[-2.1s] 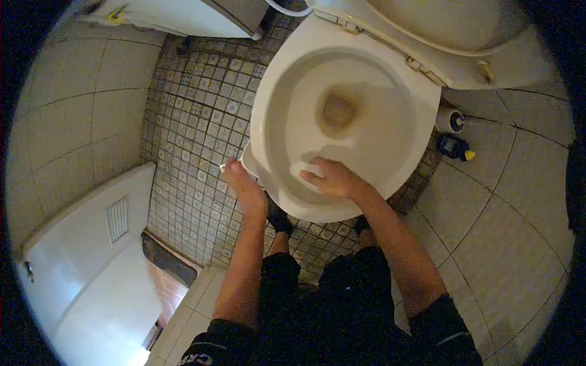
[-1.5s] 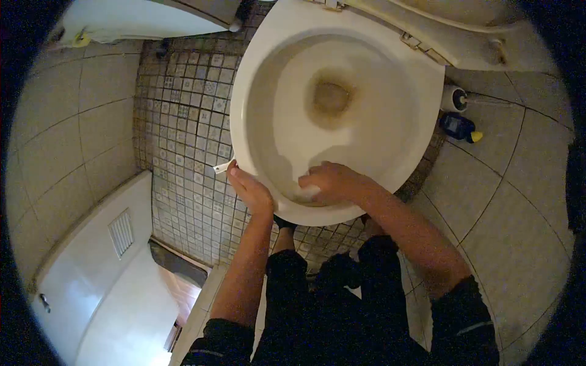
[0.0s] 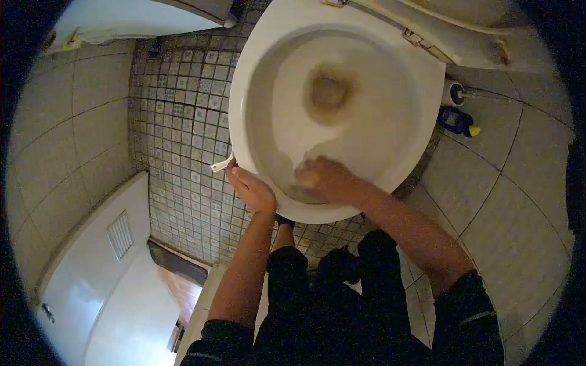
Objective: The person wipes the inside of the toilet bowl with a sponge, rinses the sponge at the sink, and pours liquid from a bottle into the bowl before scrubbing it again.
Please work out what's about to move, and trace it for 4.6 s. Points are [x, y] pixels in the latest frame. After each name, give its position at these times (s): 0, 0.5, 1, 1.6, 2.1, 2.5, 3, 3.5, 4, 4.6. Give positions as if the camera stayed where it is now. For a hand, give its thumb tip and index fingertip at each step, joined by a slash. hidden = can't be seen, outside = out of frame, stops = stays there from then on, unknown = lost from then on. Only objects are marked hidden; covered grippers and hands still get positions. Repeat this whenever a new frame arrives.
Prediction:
white sponge: [306, 174] [303, 157] [303, 163] [314, 164] [314, 123] [291, 139] [314, 116] [305, 124] [347, 130] [372, 121]
right hand: [313, 181]/[304, 167] [304, 169]/[295, 151] [304, 173]/[296, 156] [319, 179]/[304, 162] [300, 136]/[298, 115] [291, 148]/[287, 131] [298, 121]/[302, 102] [295, 130]/[296, 110] [340, 140]/[335, 123] [361, 126]/[363, 116]

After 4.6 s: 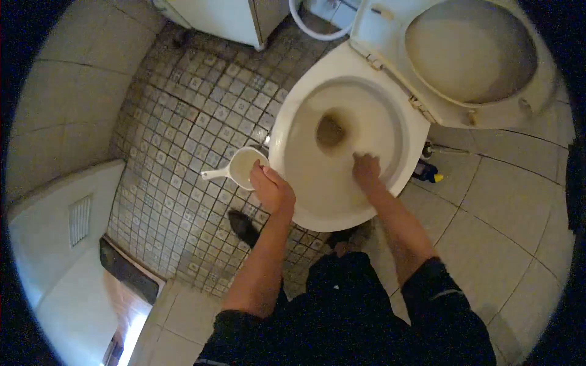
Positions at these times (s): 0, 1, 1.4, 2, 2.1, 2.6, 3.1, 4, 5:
white sponge: [364, 159] [525, 326] hidden hidden hidden hidden hidden hidden hidden

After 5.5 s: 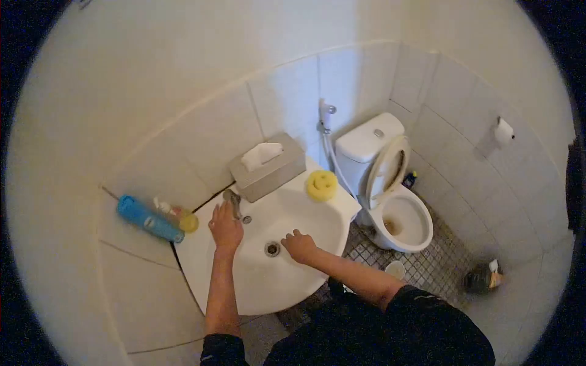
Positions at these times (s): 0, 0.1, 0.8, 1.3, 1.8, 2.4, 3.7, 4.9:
white sponge: [287, 242] [287, 247] [438, 215] [508, 272] [514, 242] [431, 140] [396, 127] [396, 127]
dark blue toilet cleaner bottle: [409, 180] [409, 180] [409, 180] [409, 180] [409, 180] [409, 180] [409, 180] [420, 184]
yellow bottle cap: [415, 173] [415, 173] [415, 173] [415, 173] [415, 173] [415, 173] [415, 173] [425, 179]
left hand: [235, 218]/[228, 201] [240, 222]/[232, 205] [367, 207]/[366, 187] [394, 177]/[387, 162] [393, 145]/[388, 134] [397, 180]/[393, 171] [425, 232]/[420, 226] [422, 207]/[419, 206]
right hand: [291, 248]/[288, 241] [293, 250]/[290, 241] [445, 213]/[439, 215] [512, 270]/[507, 271] [519, 239]/[513, 240] [434, 145]/[435, 138] [446, 212]/[446, 212] [422, 184]/[423, 180]

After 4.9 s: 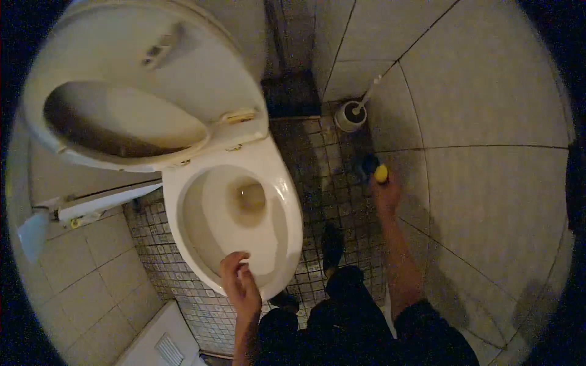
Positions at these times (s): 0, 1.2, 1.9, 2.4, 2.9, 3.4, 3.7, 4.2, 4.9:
dark blue toilet cleaner bottle: [372, 170] outside [185, 354] [183, 346] [216, 318] [225, 243] [206, 230] [226, 270] [261, 266]
yellow bottle cap: [381, 173] hidden outside outside [122, 344] [150, 343] [156, 339] [165, 337] [166, 347]
left hand: [246, 264]/[243, 254] outside [149, 341]/[166, 343] [155, 343]/[148, 327] [139, 315]/[152, 315] [169, 323]/[180, 325] [174, 327]/[185, 328] [185, 326]/[197, 328] [189, 333]/[201, 334]
right hand: [373, 173]/[384, 165] outside/[191, 361] [227, 349]/[199, 332] [220, 340]/[214, 315] [228, 322]/[226, 288] [217, 238]/[222, 222] [197, 223]/[203, 209] [218, 267]/[220, 250] [264, 262]/[268, 253]

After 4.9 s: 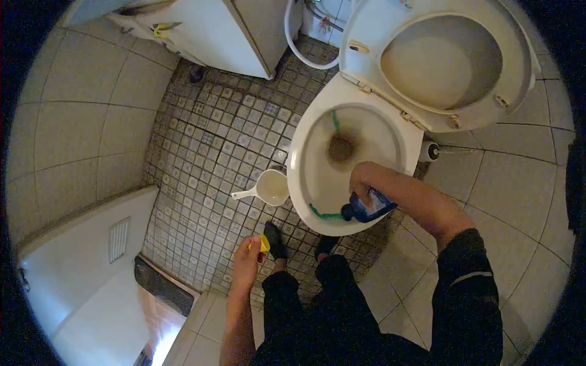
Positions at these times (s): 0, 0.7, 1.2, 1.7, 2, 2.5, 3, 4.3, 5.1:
dark blue toilet cleaner bottle: [370, 204] [405, 140] [380, 148] [357, 167] [345, 142] [346, 210] [390, 190] [371, 220] [335, 190]
yellow bottle cap: [263, 243] [251, 250] [241, 256] [236, 258] [240, 256] [246, 257] [247, 259] [238, 260] [234, 264]
left hand: [257, 235]/[264, 243] [245, 245]/[251, 248] [235, 251]/[243, 255] [229, 251]/[237, 254] [233, 250]/[239, 256] [239, 250]/[246, 256] [240, 252]/[248, 258] [231, 253]/[239, 258] [226, 255]/[234, 261]
right hand: [373, 202]/[365, 198] [388, 143]/[389, 135] [377, 138]/[382, 124] [361, 158]/[363, 154] [353, 132]/[355, 129] [339, 209]/[332, 191] [377, 191]/[374, 181] [374, 216]/[384, 207] [329, 187]/[334, 164]

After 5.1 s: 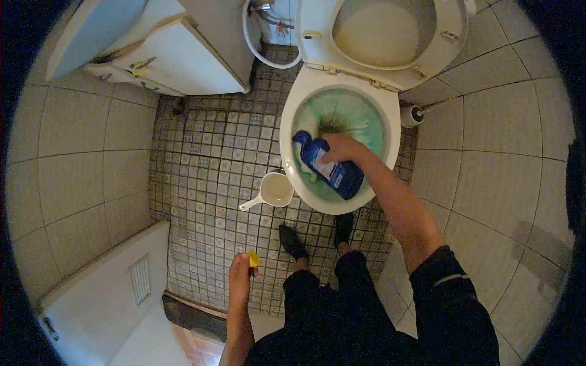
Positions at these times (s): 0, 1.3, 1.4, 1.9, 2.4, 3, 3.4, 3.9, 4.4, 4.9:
dark blue toilet cleaner bottle: [331, 167] [389, 164] [396, 164] [450, 138] [488, 147] [461, 162] [426, 155] [422, 145] stops
yellow bottle cap: [253, 260] [422, 143] [436, 142] [512, 122] [531, 138] [479, 146] [438, 141] [435, 146] stops
left hand: [243, 252]/[253, 258] [371, 139]/[368, 127] [382, 138]/[378, 127] [457, 99]/[445, 86] [477, 123]/[463, 117] [465, 149]/[465, 123] [348, 161]/[342, 143] [297, 154]/[286, 143] [310, 173]/[305, 157] [218, 251]/[211, 244]
right hand: [323, 166]/[323, 146] [378, 178]/[388, 163] [384, 178]/[392, 162] [429, 156]/[435, 137] [451, 160]/[457, 144] [443, 173]/[452, 162] [418, 161]/[425, 158] [420, 151]/[429, 152] [413, 179]/[414, 175] [418, 245]/[420, 241]

